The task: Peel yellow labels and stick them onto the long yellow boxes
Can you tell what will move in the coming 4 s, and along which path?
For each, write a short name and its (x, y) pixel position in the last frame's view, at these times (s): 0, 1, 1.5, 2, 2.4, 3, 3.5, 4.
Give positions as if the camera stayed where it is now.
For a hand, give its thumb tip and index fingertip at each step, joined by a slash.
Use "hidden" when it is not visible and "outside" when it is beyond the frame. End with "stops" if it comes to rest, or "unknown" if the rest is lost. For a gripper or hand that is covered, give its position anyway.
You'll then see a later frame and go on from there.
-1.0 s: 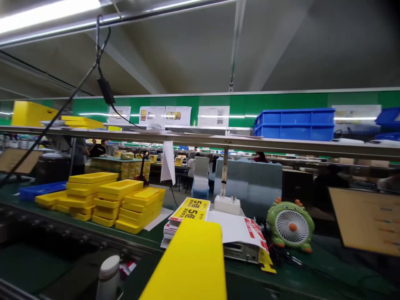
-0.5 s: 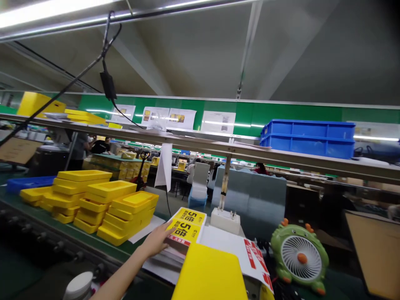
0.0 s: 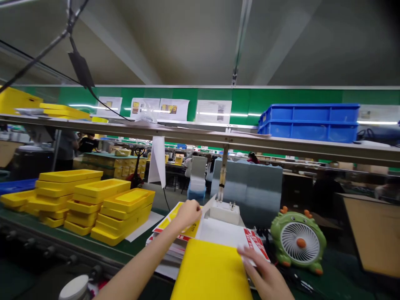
long yellow box: (211, 273) outside stops
yellow printed label: (189, 213) (201, 219) (201, 220) (82, 201) (197, 204) outside outside outside
yellow printed label: (174, 223) (179, 217) (178, 224) (165, 230) (166, 233) stops
white backing sheet with red edge: (180, 220) (189, 219) (190, 223) (183, 229) (180, 235) stops
left hand: (202, 210)/(197, 212) (207, 227)/(202, 232) (197, 212)/(197, 215) (70, 191)/(77, 191) outside/(212, 291) outside/(184, 294) stops
right hand: (236, 247)/(235, 242) (207, 221)/(207, 223) (210, 220)/(209, 221) (213, 219)/(215, 219) (212, 234)/(208, 215) outside outside outside

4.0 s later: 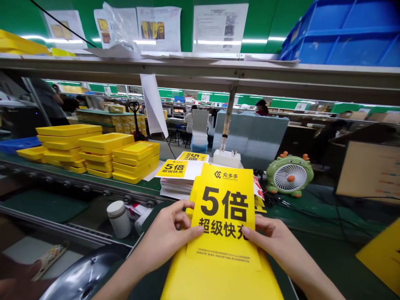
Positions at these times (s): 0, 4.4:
long yellow box: (220, 267) (226, 219)
yellow printed label: (173, 168) (191, 159)
white backing sheet with red edge: (186, 170) (215, 150)
left hand: (205, 227)/(196, 208) (188, 164)/(192, 158)
right hand: (242, 229)/(232, 219) (168, 236)/(170, 199)

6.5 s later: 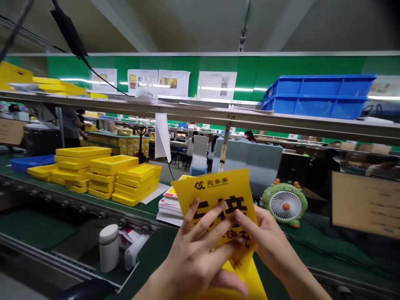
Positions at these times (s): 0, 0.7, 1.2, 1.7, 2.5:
yellow printed label: (219, 218) (224, 233) (223, 233) stops
left hand: (239, 285)/(235, 239) (202, 235)/(192, 216) (204, 238)/(195, 220) stops
right hand: (236, 212)/(224, 200) (241, 248)/(229, 226) (239, 247)/(228, 228) stops

